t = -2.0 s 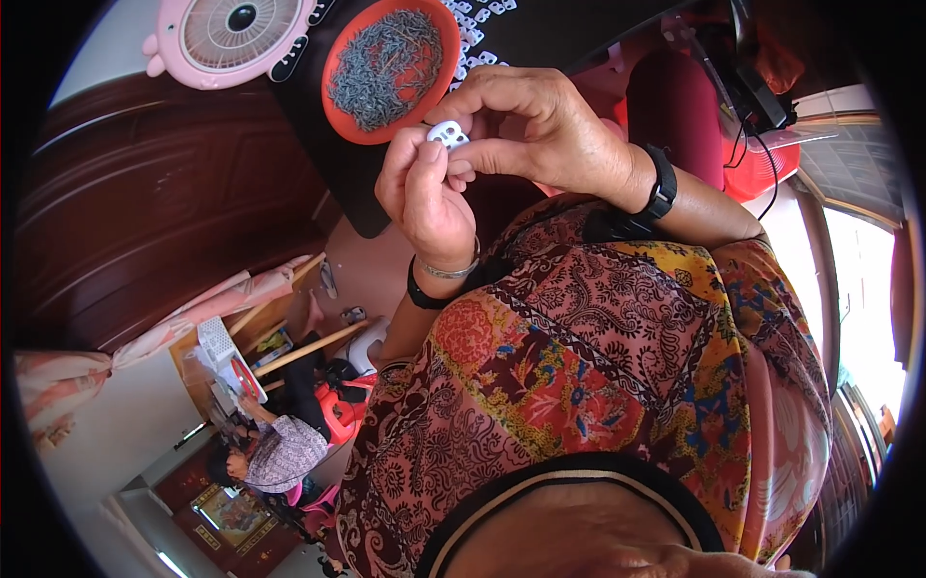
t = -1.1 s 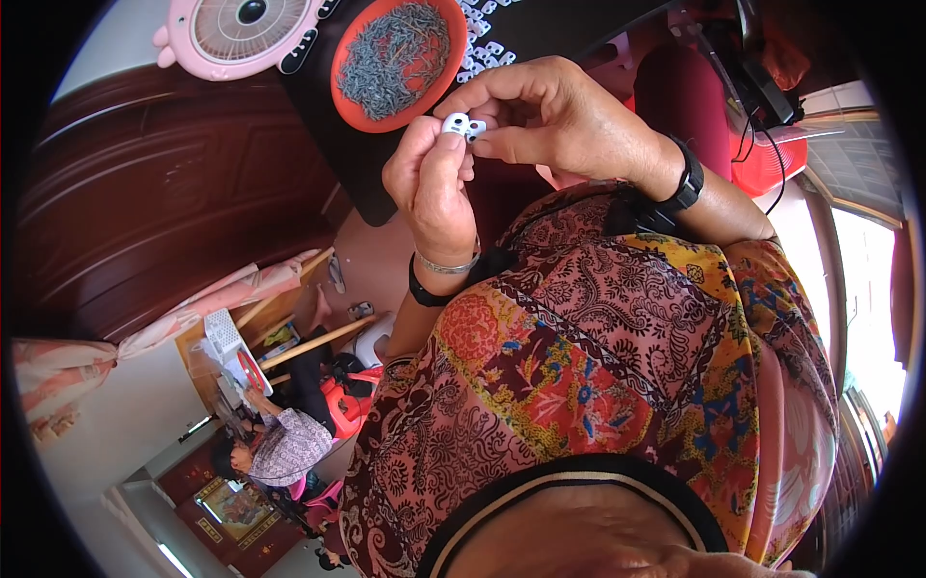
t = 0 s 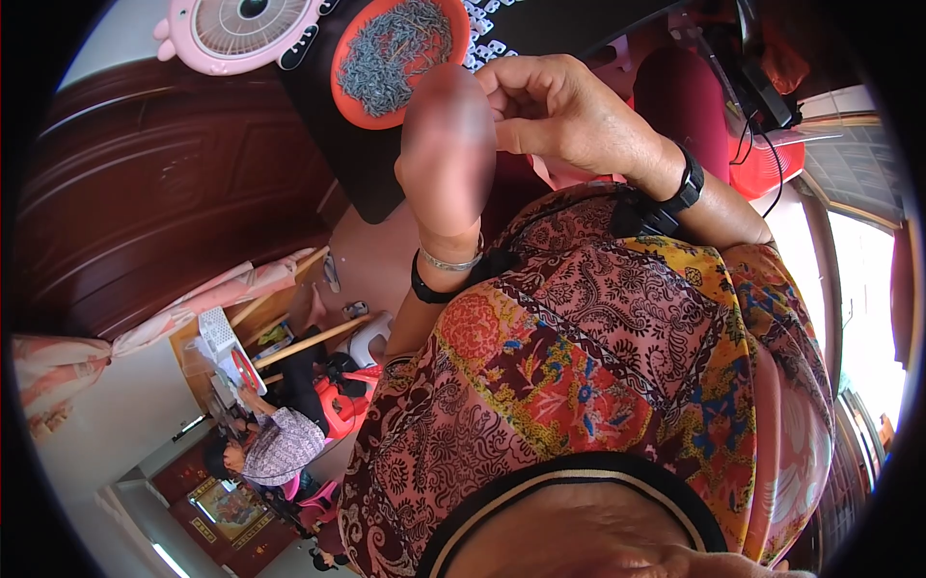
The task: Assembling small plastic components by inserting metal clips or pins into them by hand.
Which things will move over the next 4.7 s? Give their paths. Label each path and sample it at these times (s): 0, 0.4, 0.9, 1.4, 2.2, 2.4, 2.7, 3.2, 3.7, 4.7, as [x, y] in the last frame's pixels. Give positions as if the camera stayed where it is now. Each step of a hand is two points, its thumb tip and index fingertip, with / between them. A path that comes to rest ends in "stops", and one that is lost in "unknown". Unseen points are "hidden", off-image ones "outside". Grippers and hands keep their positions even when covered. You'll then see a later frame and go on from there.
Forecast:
white oval plastic cord-lock shell: hidden hidden [457, 111] [461, 112] [456, 114] [452, 114] [445, 107] [415, 116] [384, 118] [385, 100]
left hand: [457, 122]/[478, 142] [445, 121]/[462, 139] [439, 115]/[464, 130] [453, 123]/[471, 124] [438, 117]/[463, 134] [434, 117]/[461, 132] [431, 115]/[460, 130] [410, 120]/[438, 131] [382, 119]/[410, 127] [383, 104]/[408, 108]
right hand: [486, 141]/[453, 118] [483, 142]/[452, 117] [482, 139]/[453, 112] [479, 134]/[452, 102] [481, 139]/[454, 108] [482, 138]/[457, 108] [483, 118]/[468, 106] [449, 25]/[435, 15] [441, 32]/[428, 31] [426, 76]/[411, 75]

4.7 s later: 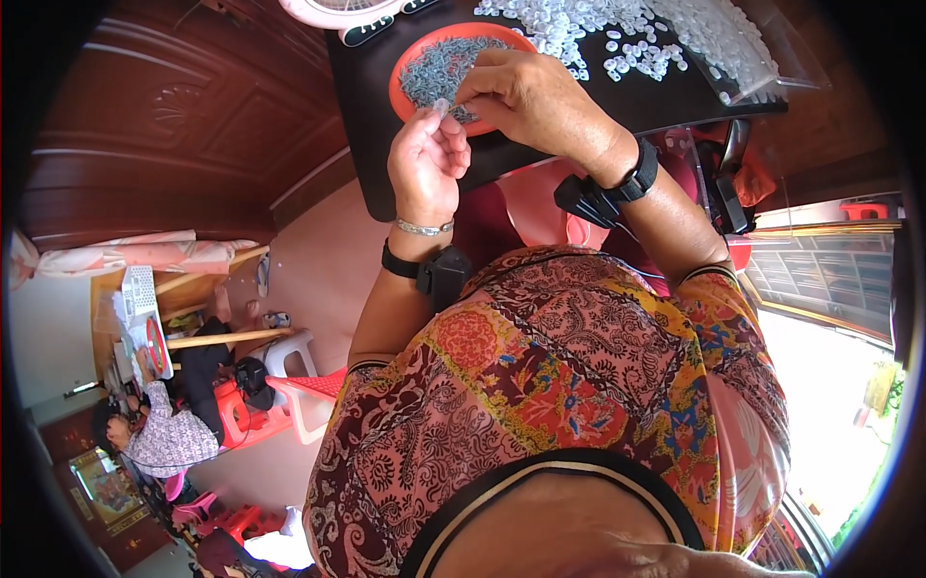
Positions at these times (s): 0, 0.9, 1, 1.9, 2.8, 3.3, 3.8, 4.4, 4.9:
white oval plastic cord-lock shell: [440, 107] [444, 107] [445, 107] [475, 90] stops
white two-hole plastic insert: hidden hidden hidden [495, 82] [495, 82] [495, 82] [485, 85] [474, 88] [479, 127]
left hand: [428, 111]/[445, 124] [429, 109]/[443, 121] [431, 110]/[444, 122] [416, 76]/[427, 94] [404, 101]/[447, 99] [399, 124]/[425, 128] [402, 130]/[427, 137] [454, 108]/[472, 119] [487, 130]/[496, 148]
right hand: [480, 103]/[470, 96] [471, 112]/[460, 110] [473, 113]/[461, 109] [515, 67]/[513, 58] [476, 163]/[473, 150] [520, 63]/[512, 55] [508, 77]/[513, 72] [484, 76]/[482, 84] [494, 125]/[491, 126]

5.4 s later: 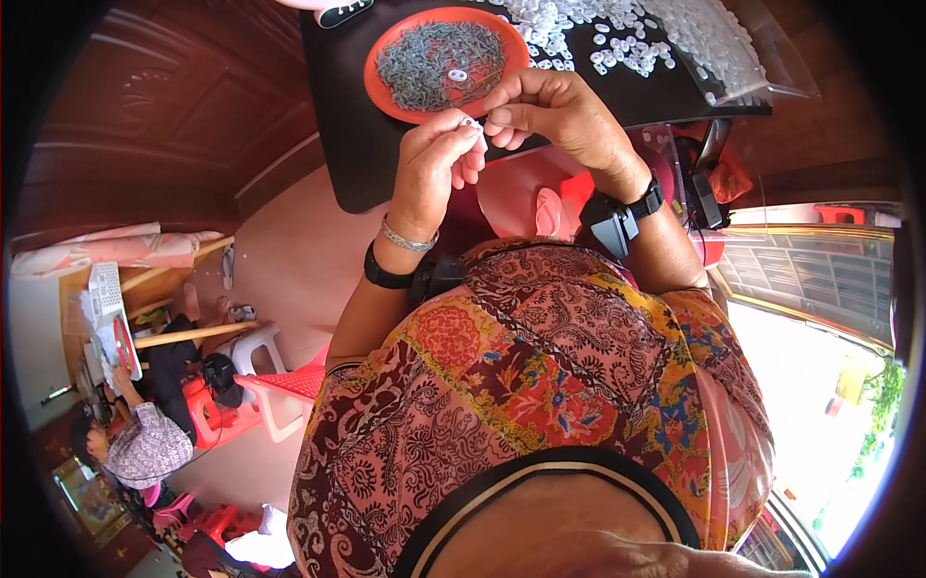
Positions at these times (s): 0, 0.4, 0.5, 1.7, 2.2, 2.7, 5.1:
white oval plastic cord-lock shell: [457, 75] [457, 75] [457, 75] [457, 75] hidden hidden [473, 114]
white two-hole plastic insert: [472, 124] [474, 125] [474, 124] [467, 134] [429, 128] [436, 123] [462, 131]
left hand: [466, 126]/[479, 149] [468, 126]/[483, 152] [468, 126]/[483, 151] [469, 135]/[475, 159] [426, 128]/[441, 152] [431, 126]/[448, 149] [455, 133]/[465, 156]
right hand: [499, 110]/[484, 108] [489, 109]/[484, 124] [489, 112]/[484, 125] [476, 130]/[481, 133] [461, 74]/[469, 65] [464, 70]/[460, 61] [484, 110]/[480, 105]

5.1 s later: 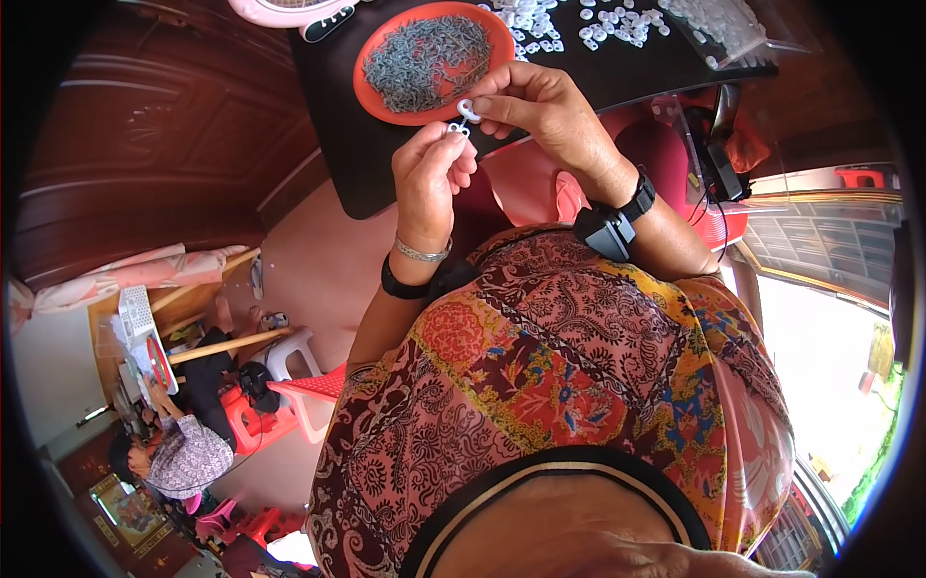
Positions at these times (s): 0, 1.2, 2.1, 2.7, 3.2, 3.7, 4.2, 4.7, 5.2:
white oval plastic cord-lock shell: [469, 110] [469, 114] [461, 122] [465, 121] [464, 121] [465, 127] [466, 133] stops
left hand: [454, 131]/[467, 153] [458, 135]/[468, 155] [458, 133]/[473, 151] [452, 127]/[475, 144] [450, 126]/[477, 135] [451, 126]/[471, 141] [441, 129]/[465, 145] [444, 136]/[467, 156] [447, 128]/[468, 143]
right hand: [479, 105]/[475, 100] [478, 112]/[474, 109] [475, 123]/[467, 119] [473, 145]/[465, 114] [474, 144]/[466, 112] [474, 147]/[467, 115] [464, 156]/[458, 120] [465, 157]/[462, 135] [466, 152]/[466, 125]

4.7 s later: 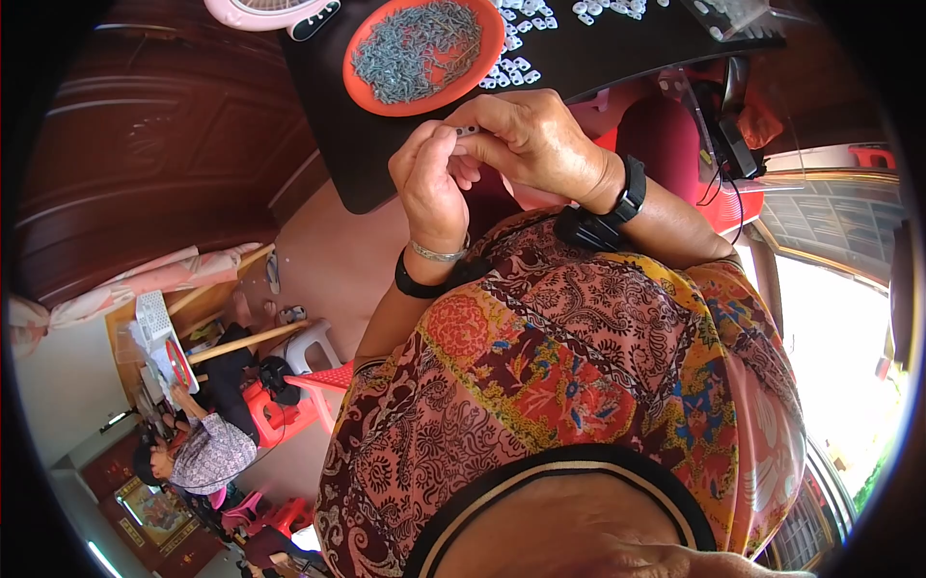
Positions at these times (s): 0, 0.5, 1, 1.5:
white oval plastic cord-lock shell: [466, 130] [468, 124] [529, 12] hidden
left hand: [441, 127]/[467, 145] [443, 119]/[467, 132] [425, 127]/[454, 141] [396, 123]/[427, 135]
right hand: [465, 147]/[460, 125] [466, 142]/[464, 114] [526, 35]/outside unknown

